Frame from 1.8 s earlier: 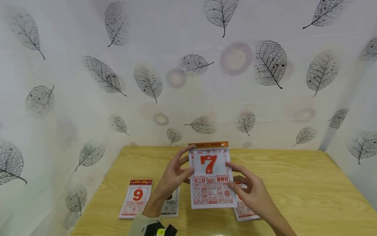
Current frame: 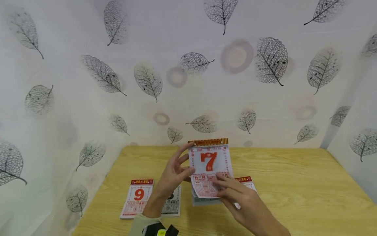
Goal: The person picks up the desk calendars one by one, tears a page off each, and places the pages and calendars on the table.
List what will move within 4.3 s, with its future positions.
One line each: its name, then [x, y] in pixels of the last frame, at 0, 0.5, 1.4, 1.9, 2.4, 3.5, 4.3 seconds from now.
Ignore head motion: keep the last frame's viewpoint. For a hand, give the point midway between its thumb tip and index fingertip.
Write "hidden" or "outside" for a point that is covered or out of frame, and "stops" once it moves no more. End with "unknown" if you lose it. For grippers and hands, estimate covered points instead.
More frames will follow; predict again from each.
large tear-off calendar with gold binding: [211, 172] [212, 174] [215, 178] [216, 179] [217, 180] [219, 184] [221, 185]
large calendar page with red 7: [211, 172] [212, 174] [216, 167] [224, 165] [230, 165] [237, 162] [244, 162]
left hand: [193, 156] [195, 157] [198, 157] [198, 159] [199, 159] [202, 162] [204, 163]
right hand: [218, 199] [220, 197] [219, 185] [226, 172] [237, 163] [248, 156] [254, 155]

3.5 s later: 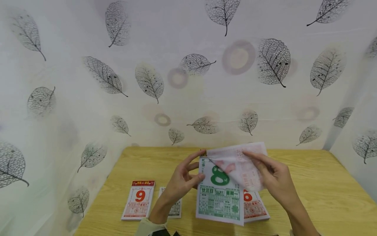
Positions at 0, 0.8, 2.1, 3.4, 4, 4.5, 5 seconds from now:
large tear-off calendar with gold binding: [221, 186] [223, 187] [221, 187] [217, 187] [206, 187] [198, 192] [194, 194]
large calendar page with red 7: [239, 164] [246, 164] [262, 164] [274, 161] [267, 157] [245, 158] [214, 174]
left hand: [204, 164] [206, 165] [204, 164] [199, 165] [188, 167] [182, 173] [179, 176]
right hand: [250, 158] [256, 157] [274, 152] [295, 149] [286, 151] [253, 160] [221, 186]

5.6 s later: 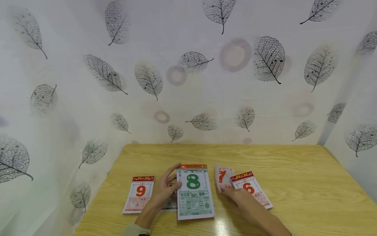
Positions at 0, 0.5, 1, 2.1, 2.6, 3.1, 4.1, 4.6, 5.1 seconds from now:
large tear-off calendar with gold binding: [194, 191] [202, 190] stops
large calendar page with red 7: [224, 180] [233, 183] [229, 187] [232, 192] [238, 193] stops
small tear-off calendar with red binding: [251, 191] [262, 190] [261, 189] [261, 189] [260, 191] [263, 193] [269, 194] [264, 185] [258, 181]
small calendar page with red 6: [252, 193] [262, 192] [262, 191] [262, 191] [261, 193] [263, 195] [270, 196] [265, 187] [258, 183]
left hand: [181, 173] [189, 171] [190, 175] [194, 181] [215, 181] [241, 190] [256, 188] [252, 180] [246, 175]
right hand: [224, 198] [231, 203] [227, 204] [239, 196] [258, 186] [262, 188] [273, 186] [270, 177] [264, 172]

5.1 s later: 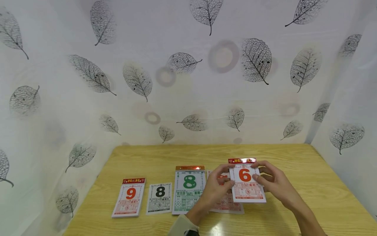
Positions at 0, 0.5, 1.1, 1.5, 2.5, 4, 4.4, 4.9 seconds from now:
small tear-off calendar with red binding: [246, 180] [241, 179] [231, 175] [223, 171] [209, 170] [201, 165] [203, 166] [206, 170]
small calendar page with red 6: [247, 182] [241, 181] [232, 177] [224, 173] [209, 172] [201, 168] [203, 168] [205, 165]
left hand: [235, 174] [230, 173] [218, 168] [210, 164] [197, 160] [189, 154] [190, 155] [194, 157]
right hand: [252, 171] [247, 170] [238, 166] [232, 163] [220, 163] [200, 185] [202, 185] [212, 173]

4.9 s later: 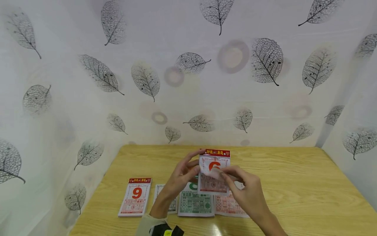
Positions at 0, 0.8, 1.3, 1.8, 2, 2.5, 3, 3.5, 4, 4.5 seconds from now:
small tear-off calendar with red binding: [214, 172] [216, 178] [219, 180] stops
small calendar page with red 6: [214, 167] [222, 166] [227, 170] [229, 168] [230, 167] [232, 167] [234, 166] [238, 166] [243, 163] [248, 160]
left hand: [201, 159] [205, 163] stops
right hand: [221, 175] [227, 173] [230, 169] [233, 165] [234, 165] [238, 164] [240, 163] [245, 161] [251, 158] [259, 156]

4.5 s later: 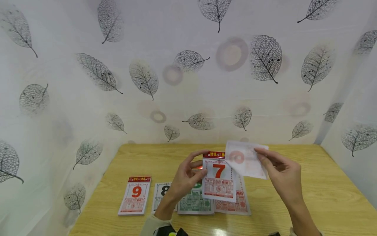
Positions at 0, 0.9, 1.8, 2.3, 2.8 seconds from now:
small tear-off calendar with red binding: [219, 176] [220, 177] [226, 176] [245, 185] [262, 190]
small calendar page with red 6: [247, 159] [253, 157] [280, 158] [292, 177] [304, 179]
left hand: [207, 162] [208, 162] [214, 161] [235, 170] [252, 177]
right hand: [259, 154] [268, 152] [297, 155] [305, 170] [317, 171]

